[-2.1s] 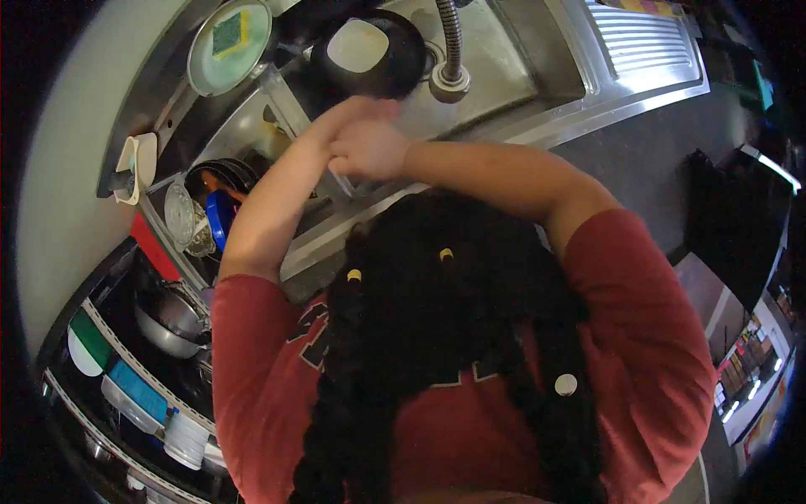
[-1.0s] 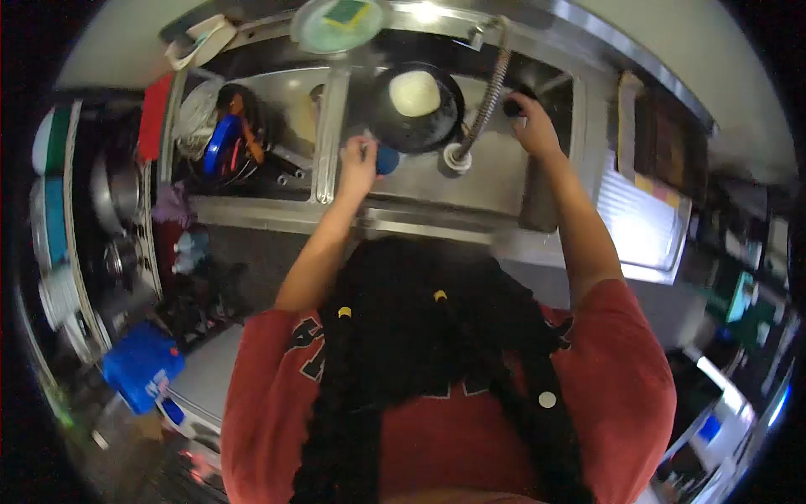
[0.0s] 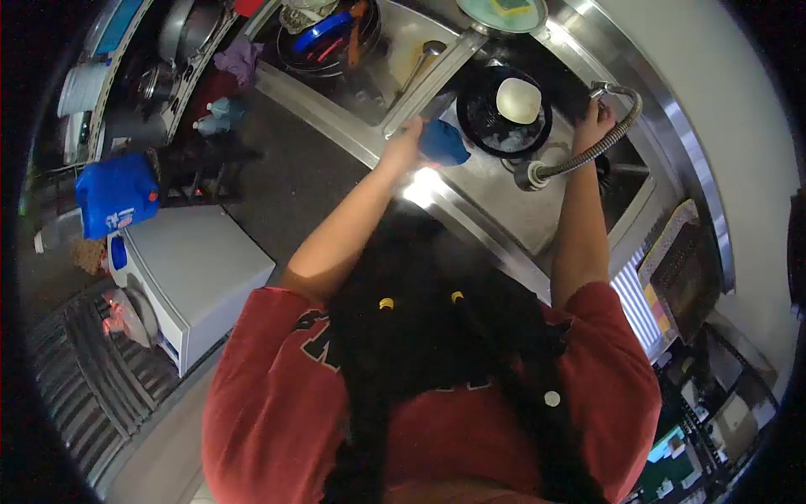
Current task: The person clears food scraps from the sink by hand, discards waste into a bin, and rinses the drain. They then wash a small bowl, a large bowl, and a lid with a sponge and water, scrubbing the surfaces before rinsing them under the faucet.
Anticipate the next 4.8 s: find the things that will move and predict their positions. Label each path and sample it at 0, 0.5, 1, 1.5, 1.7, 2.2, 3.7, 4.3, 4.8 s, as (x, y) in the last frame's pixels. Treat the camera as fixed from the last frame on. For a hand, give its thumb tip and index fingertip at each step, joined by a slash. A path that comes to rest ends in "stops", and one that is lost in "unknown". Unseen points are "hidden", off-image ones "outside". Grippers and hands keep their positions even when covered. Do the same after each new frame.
blue cloth: (442, 142) (426, 156) (454, 212) (502, 289) (529, 325) (547, 382) (532, 314) (511, 368) (534, 384)
purple cloth: (239, 58) (239, 58) (236, 55) (372, 137) (453, 194) (554, 319) (355, 142) (528, 270) (537, 369)
left hand: (419, 114)/(430, 119) (409, 143)/(418, 135) (259, 56)/(242, 49) (389, 183)/(388, 151) (442, 234)/(461, 214) (544, 322)/(558, 324) (366, 159)/(369, 142) (526, 300)/(536, 298) (541, 369)/(550, 368)
right hand: (594, 102)/(599, 107) (418, 164)/(432, 153) (435, 212)/(443, 219) (496, 302)/(501, 311) (526, 340)/(529, 348) (548, 396)/(547, 401) (536, 333)/(553, 327) (515, 382)/(524, 384) (534, 398)/(543, 401)

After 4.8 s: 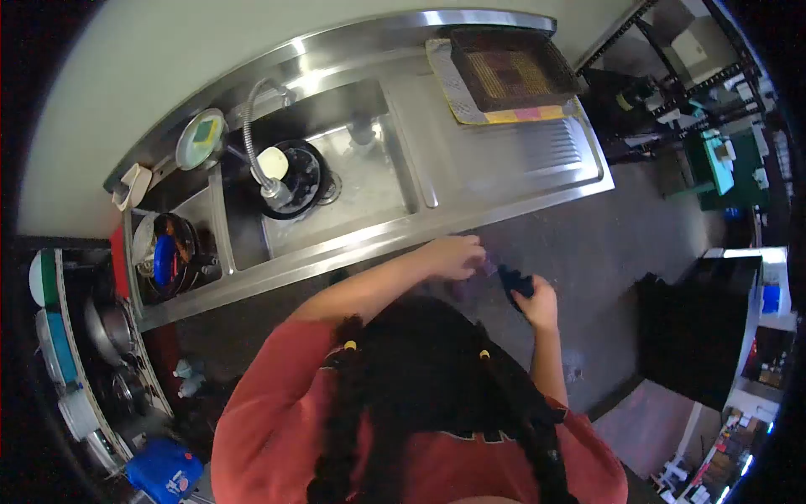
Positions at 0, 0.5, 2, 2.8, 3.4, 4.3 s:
blue cloth: (515, 283) (474, 263) (233, 273) stops
purple cloth: (471, 272) (334, 235) (231, 254) (515, 188) (468, 160) (415, 116)
left hand: (468, 268)/(476, 257) (295, 227)/(317, 215) (189, 253)/(187, 245) (367, 201)/(371, 187) (351, 226)/(353, 221) (312, 230)/(313, 225)
right hand: (515, 291)/(527, 283) (463, 246)/(477, 231) (222, 270)/(216, 249) (495, 179)/(509, 166) (448, 154)/(459, 129) (387, 111)/(390, 86)

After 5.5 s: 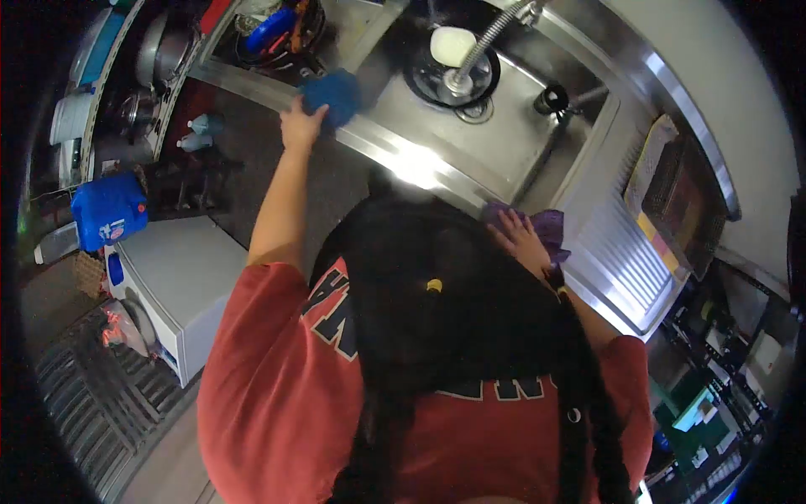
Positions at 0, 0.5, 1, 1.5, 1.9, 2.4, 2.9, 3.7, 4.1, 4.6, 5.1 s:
blue cloth: (330, 98) (226, 118) (189, 140) (410, 135) (564, 255) (580, 243) (573, 233) (571, 222) (573, 229) (574, 240) (567, 228)
purple cloth: (529, 232) (369, 135) (281, 102) (286, 96) stops
round metal bowl of soapy water: outside outside outside outside outside outside outside outside outside (559, 83) (594, 250)
green and yellow sponge: outside outside outside outside outside outside outside outside outside (550, 90) (592, 256)
left hand: (324, 104)/(298, 91) (209, 123)/(202, 116) (167, 145)/(170, 137) (369, 133)/(386, 118) (539, 240)/(582, 235) (519, 185)/(527, 173) (435, 106)/(438, 96) outside outside (489, 44)/(509, 26) (579, 239)/(594, 216)
right hand: (505, 245)/(491, 219) (336, 142)/(317, 129) (248, 107)/(239, 94) (413, 146)/(429, 139) (580, 272)/(590, 273) (577, 246)/(596, 230) (567, 216)/(591, 203) (539, 216)/(569, 210) (561, 228)/(583, 223) (574, 241)/(595, 236) (626, 285)/(643, 277)

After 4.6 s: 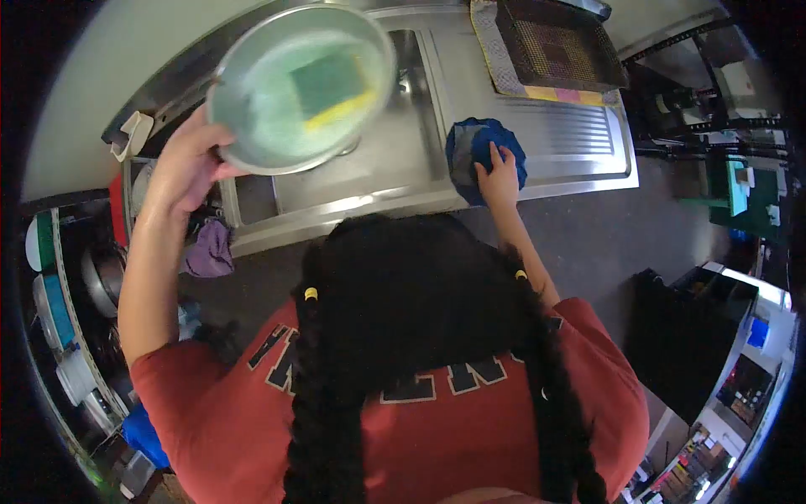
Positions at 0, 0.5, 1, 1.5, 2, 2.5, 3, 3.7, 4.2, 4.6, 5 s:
blue cloth: (485, 160) (468, 157) (451, 154) stops
round metal bowl of soapy water: (302, 89) (495, 153) (500, 156) stops
green and yellow sponge: (332, 88) (504, 158) (484, 153) (500, 148) (502, 140) (495, 152) (495, 153) (324, 147) (320, 133) (358, 109) (313, 141)
small cream bowl: (284, 113) (284, 113) (284, 113) (284, 113) (283, 112) (288, 123) (323, 157) (330, 120) (318, 126) (332, 135) (329, 127)
left hand: (230, 127)/(245, 95) (464, 158)/(465, 130) (475, 159)/(468, 133) (311, 167)/(307, 158) (273, 124)/(264, 115) (269, 126)/(264, 120) (304, 158)/(305, 158) (303, 106)/(326, 106) (296, 115)/(315, 115) (303, 120)/(325, 121) (309, 129)/(316, 115)
right hand: (484, 161)/(497, 141) (544, 151)/(550, 131) (486, 159)/(481, 134) (497, 148)/(506, 133) (497, 140)/(504, 122) (492, 156)/(495, 133) (495, 156)/(498, 131) (319, 144)/(319, 129) (309, 145)/(316, 132) (317, 118)/(332, 106) (304, 148)/(308, 129)

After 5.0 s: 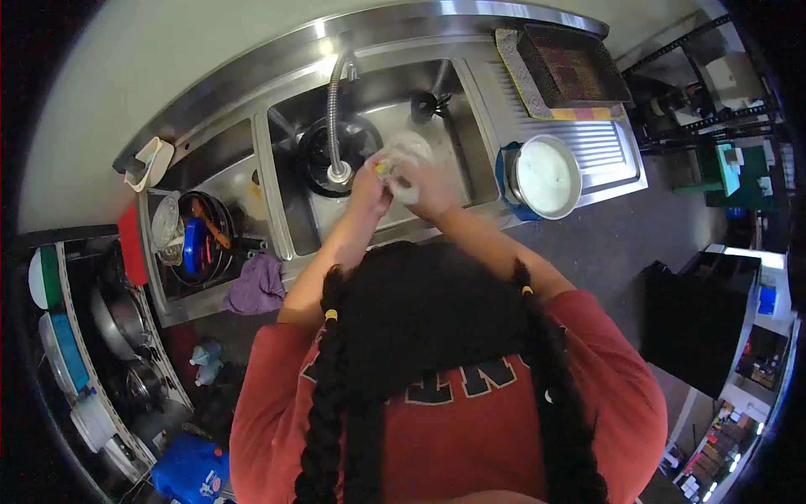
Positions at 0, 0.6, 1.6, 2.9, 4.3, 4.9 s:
round metal bowl of soapy water: (547, 176) (547, 176) (547, 176) (539, 166) (536, 171) (564, 220)
green and yellow sponge: (387, 168) (425, 150) (530, 180) (520, 194) (531, 166) (561, 213)
small cream bowl: (405, 154) (397, 167) (419, 176) (415, 181) stops
left hand: (390, 155)/(395, 141) (391, 180)/(393, 166) (430, 184)/(428, 185) (500, 135)/(497, 132) (518, 162)/(516, 143) (556, 192)/(549, 180)
right hand: (394, 174)/(397, 155) (415, 139)/(405, 134) (533, 180)/(542, 163) (537, 196)/(530, 187) (585, 176)/(591, 163) (572, 249)/(569, 251)

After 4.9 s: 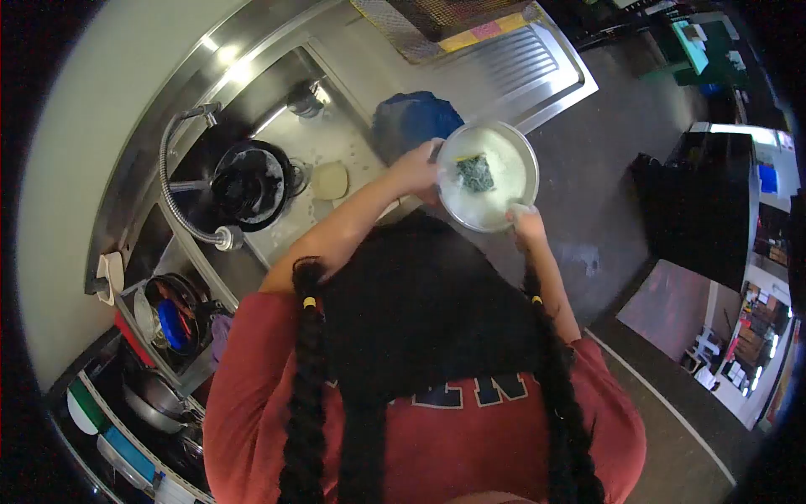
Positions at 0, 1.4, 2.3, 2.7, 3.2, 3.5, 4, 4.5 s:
blue cloth: (414, 126) (429, 144) hidden hidden (368, 171) stops
round metal bowl of soapy water: (486, 175) (532, 170) (445, 140) (443, 140) (434, 140) stops
green and yellow sponge: (475, 173) (519, 167) (434, 139) (428, 141) (414, 136) (399, 129) (281, 180) (274, 165)
small black bowl: (230, 186) (230, 186) (230, 186) (230, 186) (230, 186) (232, 184) (295, 196) (270, 178)
left hand: (450, 159)/(443, 141) (422, 187)/(427, 168) (373, 194)/(376, 183) (359, 182)/(359, 171) (253, 201)/(242, 194) (238, 197)/(233, 196) (268, 204)/(272, 198) (259, 195)/(256, 187)
right hand: (508, 205)/(505, 208) (544, 206)/(544, 209) (477, 166)/(478, 171) (490, 143)/(497, 144) (422, 157)/(404, 130) (405, 131)/(405, 106) (281, 191)/(274, 174) (256, 163)/(250, 160)

